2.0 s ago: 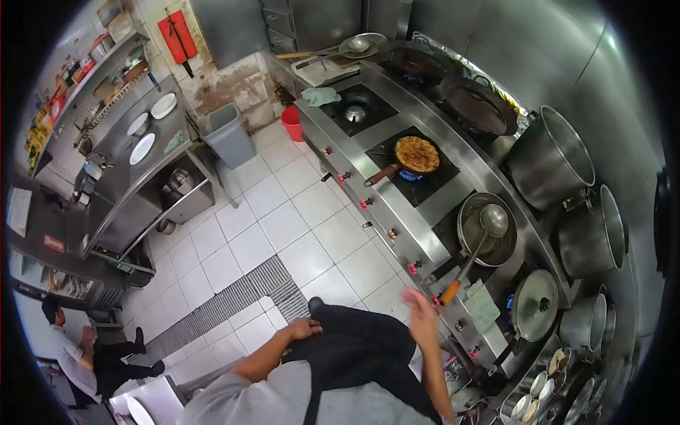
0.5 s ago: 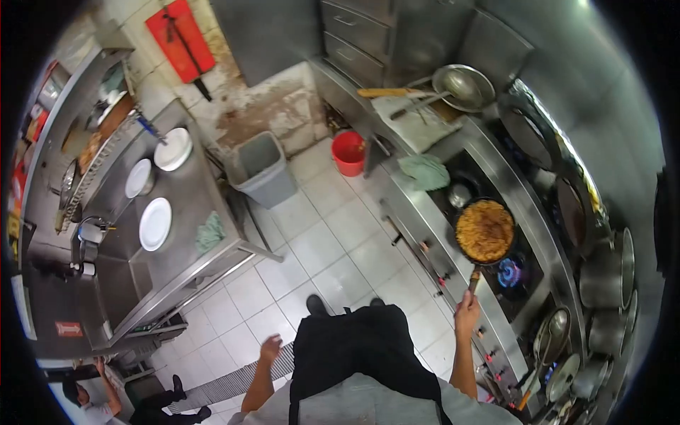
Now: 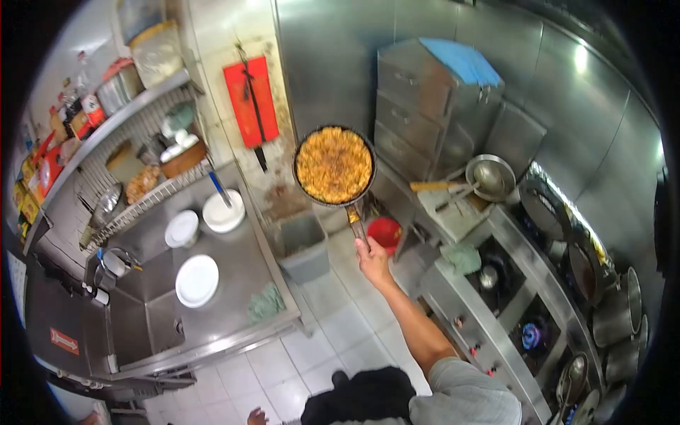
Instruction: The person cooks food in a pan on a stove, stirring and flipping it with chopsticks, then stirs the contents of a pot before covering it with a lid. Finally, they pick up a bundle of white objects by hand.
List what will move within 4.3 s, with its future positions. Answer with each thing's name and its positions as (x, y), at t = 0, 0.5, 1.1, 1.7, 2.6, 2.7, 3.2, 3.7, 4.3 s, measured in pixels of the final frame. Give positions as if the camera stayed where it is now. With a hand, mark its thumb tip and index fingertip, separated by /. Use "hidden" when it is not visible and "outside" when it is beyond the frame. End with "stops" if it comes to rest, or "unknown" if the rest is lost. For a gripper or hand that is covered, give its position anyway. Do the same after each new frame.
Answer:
small black frying pan: (335, 166) (432, 237) (505, 300) (559, 322) (552, 311) stops
golden fried pancake: (335, 165) (432, 237) (504, 300) (559, 321) (552, 312) stops
mesh strainer with wooden handle: (490, 177) (490, 177) (490, 177) (490, 177) (490, 177) (490, 177) (490, 177) (491, 178) (505, 148)

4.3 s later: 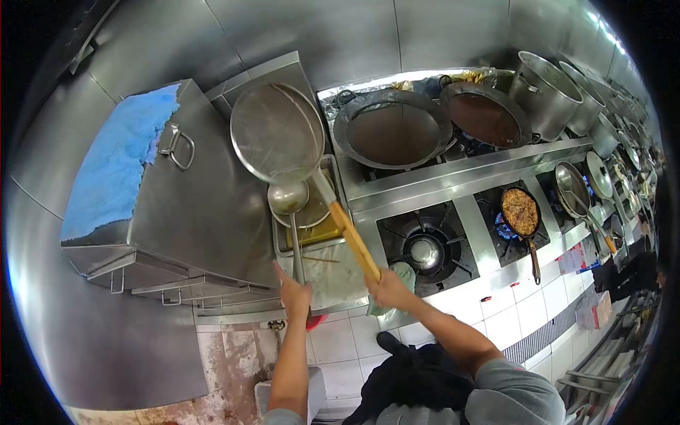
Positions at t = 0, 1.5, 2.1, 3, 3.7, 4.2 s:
small black frying pan: (520, 211) (418, 225) (315, 197) (582, 296) (512, 349) hidden
golden fried pancake: (520, 210) (411, 224) (316, 221) (321, 203) stops
mesh strainer with wooden handle: (277, 134) (318, 208) (307, 209) (310, 197) stops
long steel ladle: (288, 194) (316, 208) hidden hidden hidden hidden
left hand: (307, 284)/(272, 263) (377, 335)/(374, 334) (356, 338)/(353, 334) (472, 344)/(475, 329) (433, 307)/(419, 297) (428, 317)/(412, 303)
right hand: (368, 279)/(373, 275) (468, 271)/(466, 278) (377, 236)/(376, 223) (549, 352)/(547, 349) (497, 372)/(496, 373) (464, 309)/(463, 310)

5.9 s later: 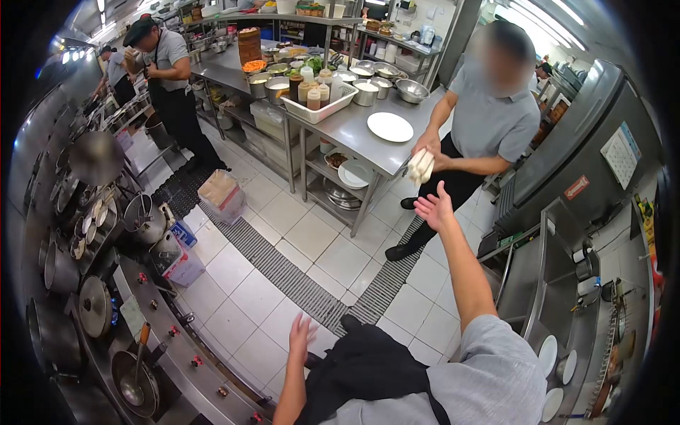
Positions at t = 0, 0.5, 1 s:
bundle of white sticks: (420, 167) (401, 221) (371, 251)
left hand: (306, 321)/(301, 314) (401, 217)/(398, 224) (385, 266)/(374, 245)
right hand: (441, 182)/(427, 196) (395, 214)/(387, 210) (384, 290)/(370, 270)

